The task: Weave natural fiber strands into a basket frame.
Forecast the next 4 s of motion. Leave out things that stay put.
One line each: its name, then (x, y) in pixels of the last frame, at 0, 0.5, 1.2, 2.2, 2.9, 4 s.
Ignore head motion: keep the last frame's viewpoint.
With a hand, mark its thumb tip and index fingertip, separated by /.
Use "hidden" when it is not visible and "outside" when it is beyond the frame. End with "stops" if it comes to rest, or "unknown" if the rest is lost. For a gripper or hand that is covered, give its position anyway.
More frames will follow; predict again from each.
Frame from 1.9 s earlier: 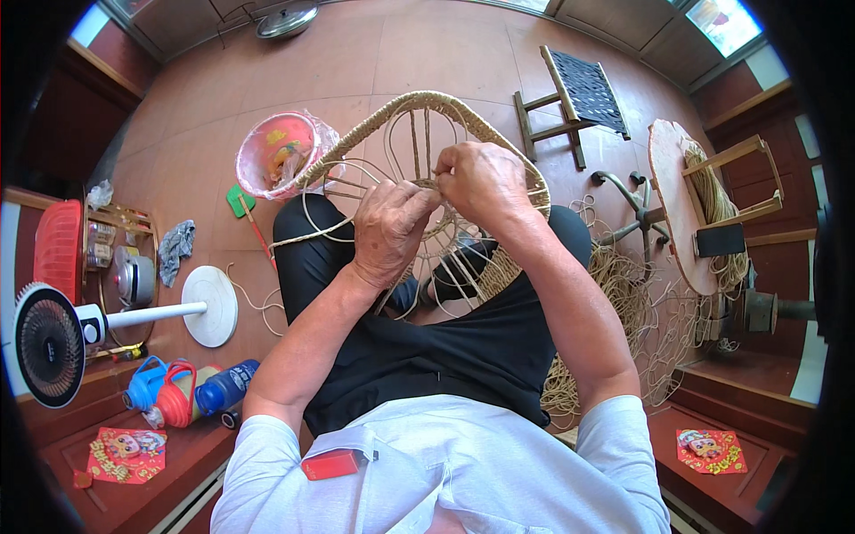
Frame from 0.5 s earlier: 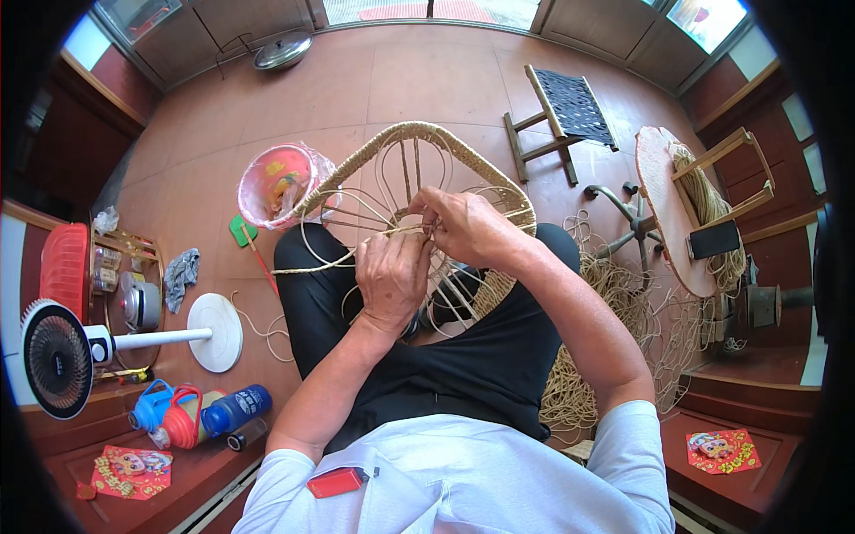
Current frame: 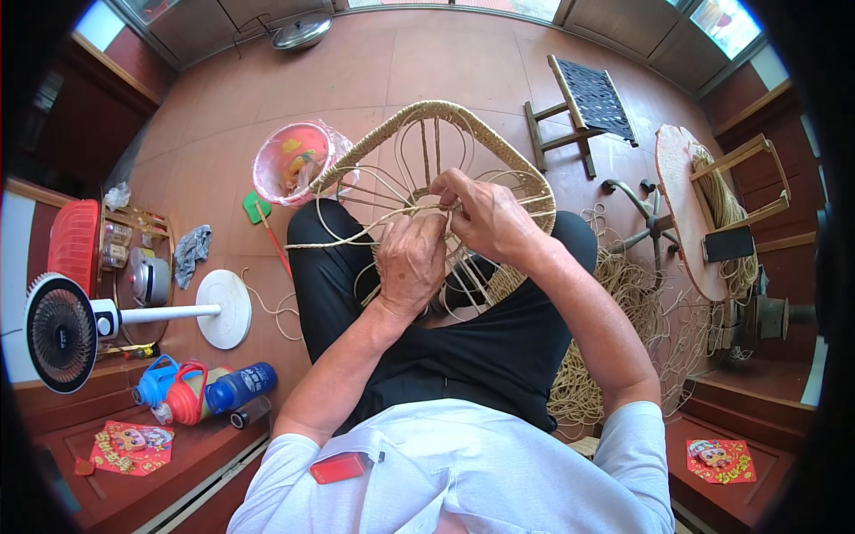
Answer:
long fiber strand: (363, 231) (346, 239) (367, 228) (351, 236) (362, 231) (342, 227)
left hand: (440, 230)/(440, 224) (442, 201)/(440, 197) (429, 229)/(425, 208) (437, 200)/(435, 198) (427, 224)/(426, 216) (432, 192)/(432, 190)
right hand: (455, 215)/(443, 191) (458, 214)/(458, 197) (453, 215)/(449, 205) stops

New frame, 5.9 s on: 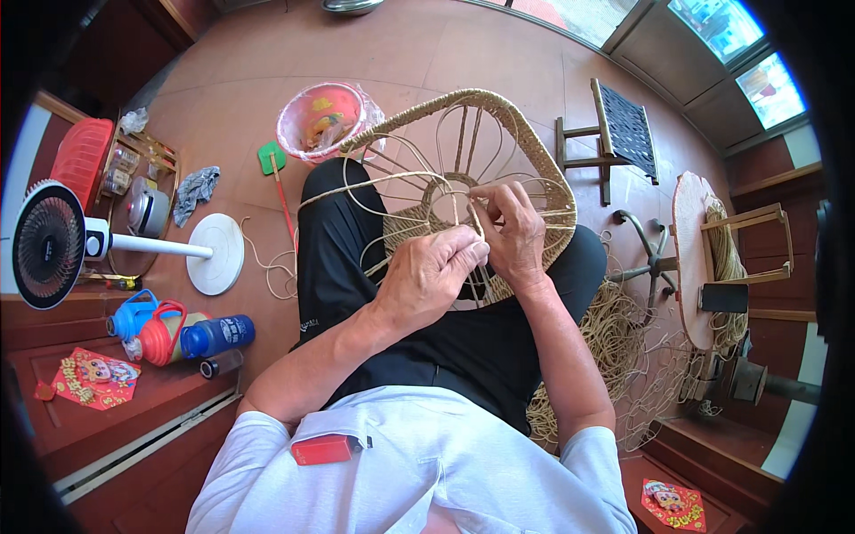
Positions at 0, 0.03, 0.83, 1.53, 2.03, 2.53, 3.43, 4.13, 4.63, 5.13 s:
long fiber strand: (454, 211) (455, 211) (457, 230) (463, 225) (455, 207) (368, 249) (375, 245) (339, 247) (374, 256) (364, 244)
left hand: (484, 249)/(475, 259) (485, 249)/(476, 259) (486, 287)/(469, 289) (495, 279)/(479, 285) (479, 260)/(470, 262) (299, 326)/(287, 331) (283, 271)/(296, 252) (216, 340)/(214, 336) (271, 266)/(272, 255) (260, 285)/(263, 270)

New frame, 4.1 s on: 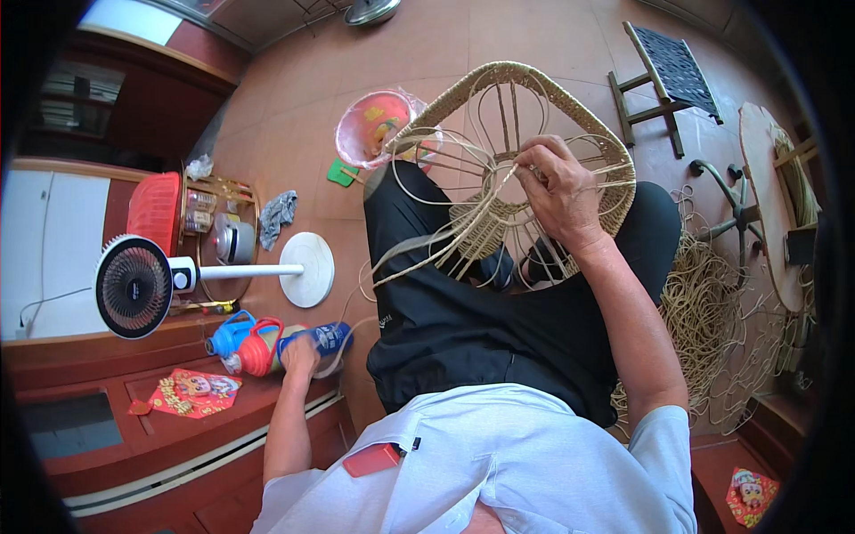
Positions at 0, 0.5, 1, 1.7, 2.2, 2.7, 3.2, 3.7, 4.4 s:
long fiber strand: (414, 244) (441, 248) (431, 238) (509, 179) (518, 139) (515, 118) (519, 117) (523, 107) (506, 171)
left hand: (311, 345)/(310, 343) (351, 272)/(351, 262) (342, 290)/(343, 277) (502, 190)/(494, 182) (516, 113)/(507, 108) (523, 71)/(506, 65) (519, 65)/(510, 62) (516, 70)/(508, 64) (488, 166)/(475, 149)
right hand: (521, 168)/(526, 164) (523, 170)/(527, 164) (523, 167)/(528, 165) (523, 172)/(526, 166) (518, 172)/(528, 168) (521, 178)/(530, 173) (544, 167)/(547, 158) (561, 104)/(566, 88) (508, 171)/(528, 164)

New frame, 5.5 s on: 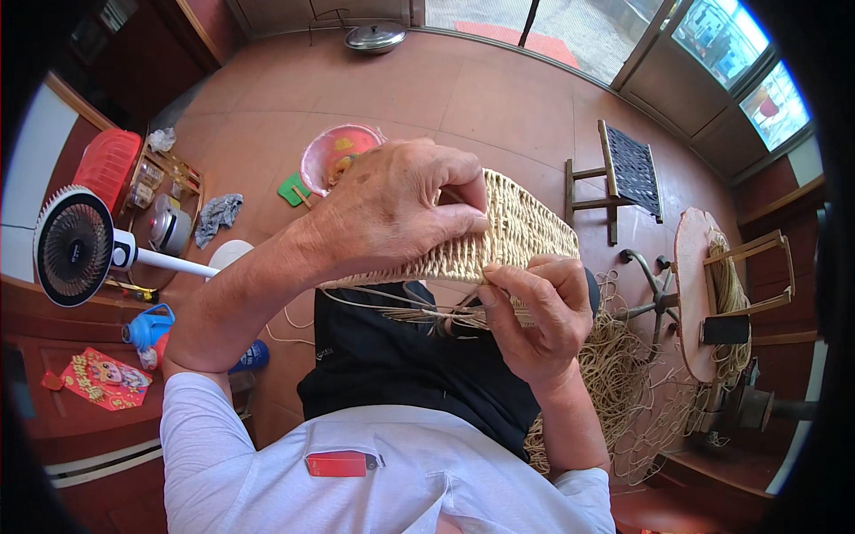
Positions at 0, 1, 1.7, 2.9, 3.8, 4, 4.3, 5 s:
woven basket frame: (461, 243) (445, 245) (437, 236) (436, 233) (463, 234) (464, 232) (479, 236) (442, 217)
long fiber strand: (492, 247) (517, 280) (520, 273) (528, 263) (515, 225) (520, 233) (517, 244) (467, 172)
left hand: (471, 215)/(465, 207) (504, 278)/(489, 260) (506, 278)/(497, 255) (509, 281)/(521, 259) (509, 214)/(513, 201) (507, 221)/(508, 210) (506, 228)/(516, 214) (474, 275)/(488, 240)
right hand: (483, 285)/(493, 267) (529, 284)/(536, 278) (515, 277)/(535, 268) (530, 273)/(549, 251) (513, 257)/(523, 236) (509, 254)/(532, 238) (508, 252)/(531, 236) (514, 227)/(517, 204)

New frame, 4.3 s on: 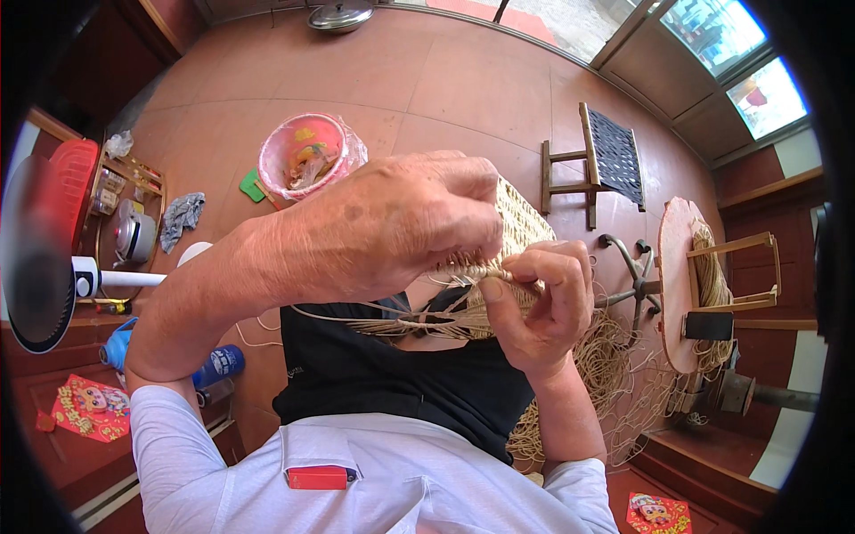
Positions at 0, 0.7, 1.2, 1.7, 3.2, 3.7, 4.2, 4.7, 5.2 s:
woven basket frame: (448, 264) (405, 236) (438, 229) (457, 235) (444, 244) (440, 246) (437, 240) stops
long fiber strand: (492, 274) (433, 181) (429, 172) (435, 161) (456, 148) (452, 166) (457, 174) (450, 191) (446, 200)
left hand: (478, 260)/(491, 243) (443, 302)/(458, 265) (437, 216)/(450, 190) (436, 198)/(449, 177) (458, 143)/(448, 148) (437, 164)/(441, 160) (438, 194)/(446, 190) (416, 236)/(432, 217) (423, 238)/(438, 200)
right hand: (481, 276)/(508, 263) (488, 246)/(492, 221) (470, 221)/(477, 207) (471, 198)/(476, 184) (473, 132)/(476, 132) (465, 141)/(474, 136) (496, 156)/(501, 148) (424, 284)/(436, 245) (421, 246)/(418, 231)

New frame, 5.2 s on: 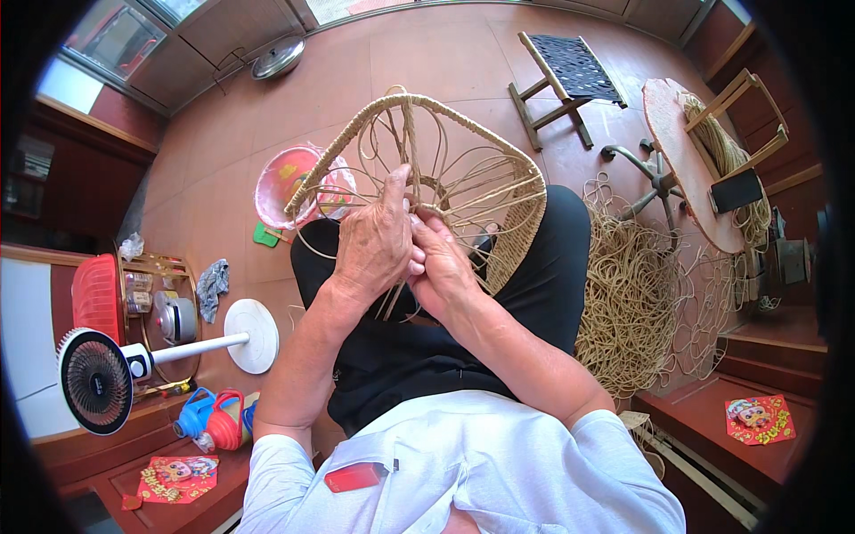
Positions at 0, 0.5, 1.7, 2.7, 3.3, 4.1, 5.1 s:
long fiber strand: (413, 167) (417, 170) (424, 318) (403, 300) (416, 314) (435, 213) (380, 151)
left hand: (406, 209)/(404, 169) (397, 218)/(405, 175) (299, 457)/(299, 457) (283, 352)/(285, 352) (328, 310)/(335, 301) (434, 252)/(436, 245) (332, 154)/(325, 145)
right hand: (410, 218)/(404, 205) (418, 213)/(413, 216) (463, 252)/(473, 274) (465, 249)/(475, 271) (454, 259)/(464, 281) (441, 213)/(428, 197) (429, 197)/(432, 192)

